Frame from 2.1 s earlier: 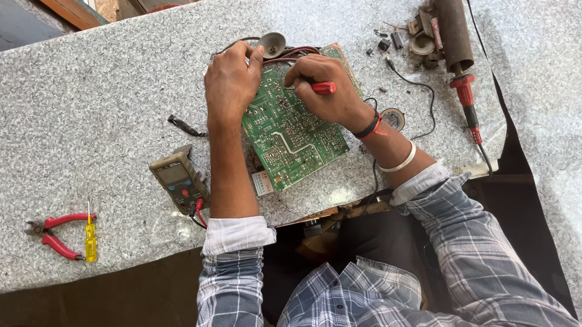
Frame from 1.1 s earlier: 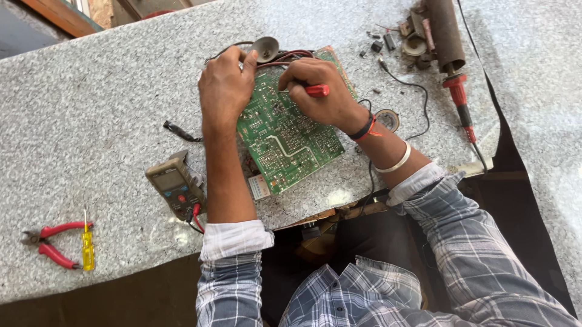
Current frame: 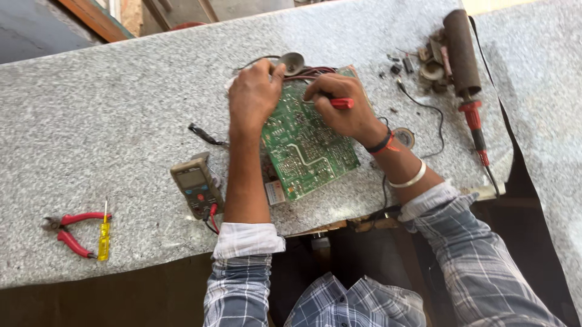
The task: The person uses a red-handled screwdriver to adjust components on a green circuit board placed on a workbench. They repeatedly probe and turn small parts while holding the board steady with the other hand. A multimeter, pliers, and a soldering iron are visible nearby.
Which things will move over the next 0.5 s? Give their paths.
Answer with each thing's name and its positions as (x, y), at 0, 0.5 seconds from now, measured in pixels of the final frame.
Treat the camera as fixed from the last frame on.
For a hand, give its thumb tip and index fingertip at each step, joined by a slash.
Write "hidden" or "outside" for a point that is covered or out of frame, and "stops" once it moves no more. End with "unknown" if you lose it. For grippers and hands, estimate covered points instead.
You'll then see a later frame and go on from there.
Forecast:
red-handled screwdriver: (334, 103) (265, 109)
left hand: (284, 67)/(274, 77) (191, 100)/(185, 110)
right hand: (321, 99)/(312, 98) (240, 101)/(231, 106)

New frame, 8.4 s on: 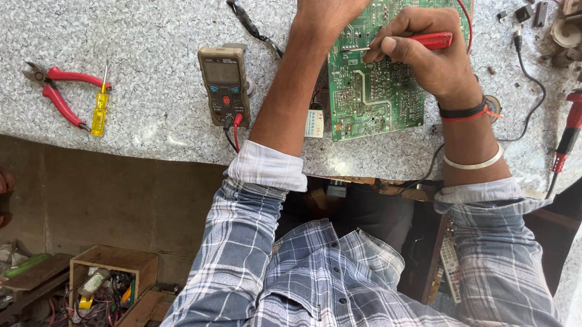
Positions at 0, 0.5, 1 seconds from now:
red-handled screwdriver: (409, 43) (411, 48) (452, 68)
right hand: (386, 44)/(381, 52) (386, 48)/(382, 53) (424, 70)/(417, 68)

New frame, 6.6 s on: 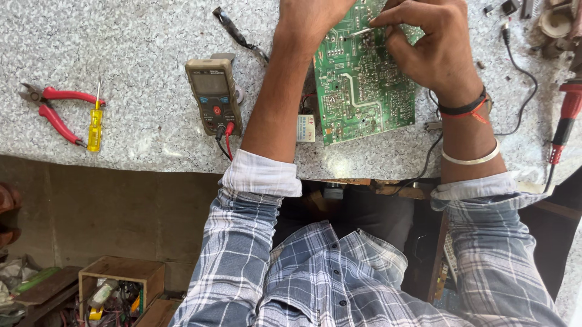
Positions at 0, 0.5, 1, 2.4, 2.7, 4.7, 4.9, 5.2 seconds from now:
red-handled screwdriver: (386, 25) (392, 15) (409, 29) (402, 31) (394, 25) (423, 11) (426, 11) (420, 2)
right hand: (401, 31)/(379, 27) (410, 23)/(386, 17) (417, 36)/(398, 30) (410, 36)/(397, 33) (410, 31)/(391, 29) (426, 18)/(415, 15) (431, 18)/(417, 12) (427, 2)/outside

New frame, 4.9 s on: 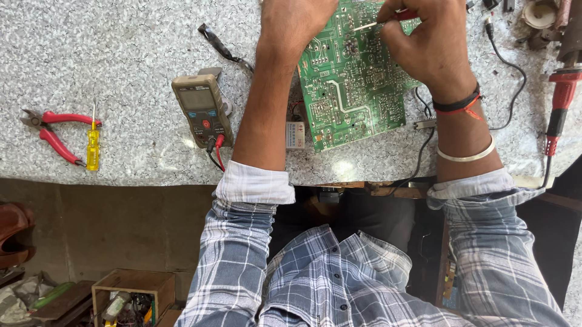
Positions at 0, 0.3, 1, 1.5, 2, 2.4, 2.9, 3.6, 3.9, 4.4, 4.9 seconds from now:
red-handled screwdriver: (394, 18) (385, 11) (395, 19) (405, 18) (398, 40) (396, 60) (399, 65) (409, 65) (421, 65) (426, 65) (431, 64)
right hand: (400, 25)/(385, 20) (392, 10)/(378, 3) (403, 21)/(387, 16) (410, 18)/(395, 17) (381, 32)/(389, 23) (356, 71)/(361, 39) (385, 54)/(365, 41) (392, 57)/(380, 44) (402, 56)/(395, 44) (409, 55)/(407, 49) (412, 54)/(416, 48)

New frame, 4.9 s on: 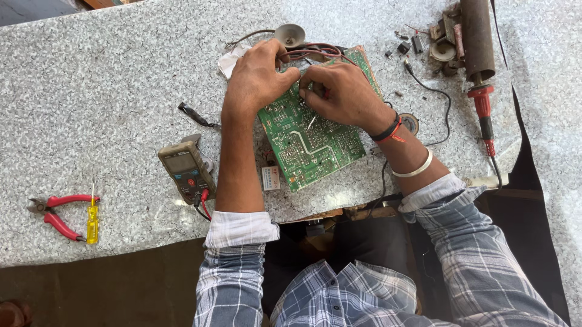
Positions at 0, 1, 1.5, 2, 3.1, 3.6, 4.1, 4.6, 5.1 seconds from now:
red-handled screwdriver: (322, 98) (337, 91) (338, 81) (331, 86) (343, 96) stops
left hand: (294, 73)/(281, 59) (303, 78)/(286, 57) (299, 79)/(284, 67) (303, 81)/(293, 76) (312, 85)/(297, 82) (313, 82)/(298, 79) (315, 84)/(300, 79) (318, 87)/(310, 78) (317, 88)/(308, 77)
right hand: (306, 94)/(308, 89) (316, 87)/(324, 77) (317, 72)/(325, 67) (305, 98)/(318, 67) (320, 90)/(333, 80) (322, 87)/(333, 77) stops

